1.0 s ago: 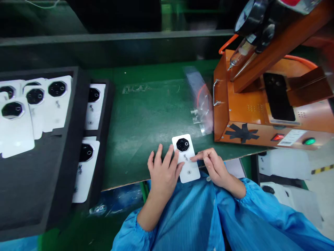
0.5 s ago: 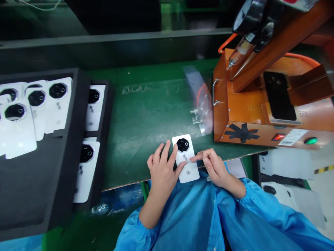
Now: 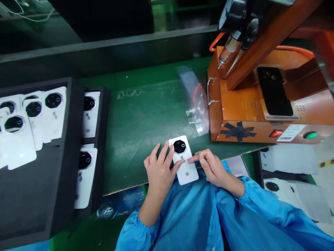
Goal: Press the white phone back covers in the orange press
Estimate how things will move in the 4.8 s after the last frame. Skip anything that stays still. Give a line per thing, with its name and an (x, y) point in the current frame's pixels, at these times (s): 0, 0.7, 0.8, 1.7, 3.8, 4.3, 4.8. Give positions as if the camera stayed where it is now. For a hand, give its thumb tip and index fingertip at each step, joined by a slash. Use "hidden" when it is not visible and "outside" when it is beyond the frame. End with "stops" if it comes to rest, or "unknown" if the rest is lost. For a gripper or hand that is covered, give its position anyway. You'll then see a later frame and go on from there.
white phone back cover: (20, 140) (20, 140) (20, 140) (20, 140) (20, 140) (20, 140) (11, 133)
left hand: (180, 159)/(174, 146) (170, 152)/(170, 141) (169, 151)/(169, 142) (169, 146)/(168, 141) unknown
right hand: (201, 159)/(201, 162) (201, 160)/(200, 163) (201, 161)/(200, 163) (200, 161)/(199, 164) (210, 156)/(200, 161) (206, 156)/(200, 157) (207, 156)/(201, 158)

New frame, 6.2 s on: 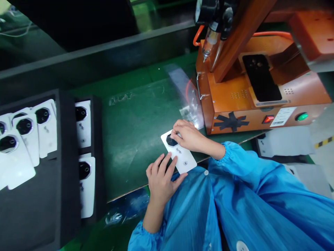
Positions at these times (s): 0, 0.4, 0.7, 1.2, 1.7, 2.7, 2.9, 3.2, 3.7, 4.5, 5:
white phone back cover: (178, 151) (179, 151) (179, 151) (178, 151) (178, 151) (180, 151) (183, 160) (279, 129) (281, 91) (258, 93) (258, 93)
left hand: (183, 172)/(177, 158) (183, 172)/(177, 157) (184, 172)/(177, 158) (184, 172)/(177, 158) (184, 172)/(177, 158) (182, 173)/(177, 159) (178, 175)/(184, 166) (233, 136)/(228, 116) (322, 78)/(301, 80) (229, 154)/(228, 158) (230, 154)/(227, 158)
right hand: (171, 135)/(174, 139) (171, 132)/(174, 135) (172, 132)/(174, 136) (172, 134)/(174, 138) (172, 134)/(174, 137) (183, 151)/(177, 140) (194, 178)/(186, 170) (288, 152)/(271, 141) (273, 95)/(262, 100) (313, 131)/(313, 118) (294, 143)/(304, 130)

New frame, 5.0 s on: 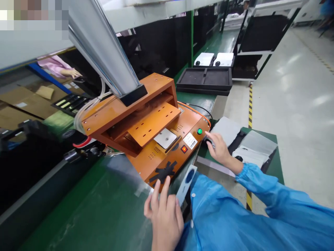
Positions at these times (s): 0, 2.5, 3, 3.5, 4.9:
left hand: (174, 201)/(177, 204) outside unknown
right hand: (209, 146)/(205, 136) (161, 222)/(151, 229) (159, 222)/(150, 226) (159, 228)/(159, 228) (144, 222)/(137, 222)

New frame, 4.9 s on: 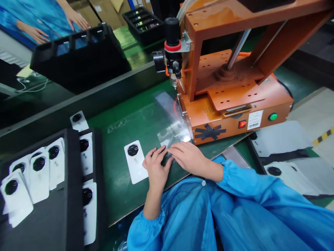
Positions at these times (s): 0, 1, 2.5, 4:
white phone back cover: (136, 162) (136, 162) (156, 166) (158, 172)
left hand: (171, 157)/(168, 150) (178, 162)/(171, 147) (172, 183)/(161, 173) (161, 189)/(159, 181)
right hand: (174, 157)/(169, 154) (190, 167)/(187, 167) (148, 156)/(148, 159) unknown

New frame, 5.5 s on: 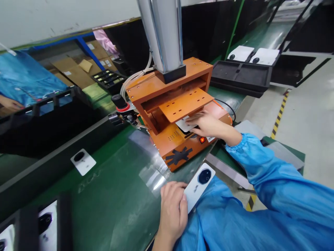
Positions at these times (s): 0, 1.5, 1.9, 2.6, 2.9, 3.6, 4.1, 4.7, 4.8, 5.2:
white phone back cover: (198, 188) (222, 173) (262, 169) stops
white phone back cover: (83, 162) hidden hidden hidden (97, 146) (114, 206) (113, 207) (113, 207) (113, 207) (130, 206)
left hand: (182, 195)/(187, 198) (198, 200)/(200, 187) (193, 204)/(197, 199) unknown
right hand: (191, 129)/(185, 125) (226, 176)/(221, 171) (267, 175)/(266, 173) (205, 192)/(198, 190) (192, 195)/(185, 196) (170, 212)/(164, 206) (146, 188)/(145, 185) (160, 195)/(160, 193) (159, 194)/(159, 193) (133, 190)/(138, 192)

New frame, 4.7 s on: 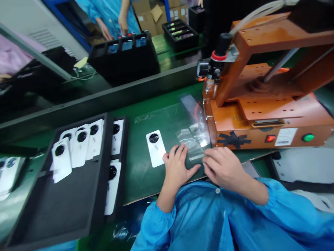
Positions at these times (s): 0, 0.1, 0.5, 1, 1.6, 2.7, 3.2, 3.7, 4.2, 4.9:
white phone back cover: (156, 149) (156, 149) (166, 155) (172, 160) (172, 160) (171, 170) (281, 163) (316, 171) (329, 168) (330, 169)
left hand: (199, 166)/(189, 147) (201, 170)/(187, 146) (174, 172)/(169, 159) (179, 177)/(172, 166) (180, 177)/(172, 166) (176, 188)/(175, 178) (220, 152)/(227, 145) (235, 141)/(237, 137) (239, 138)/(240, 135) (253, 141)/(262, 138)
right hand: (203, 162)/(202, 161) (207, 162)/(206, 161) (179, 145)/(182, 149) (165, 142)/(166, 145) (164, 146)/(165, 148) unknown

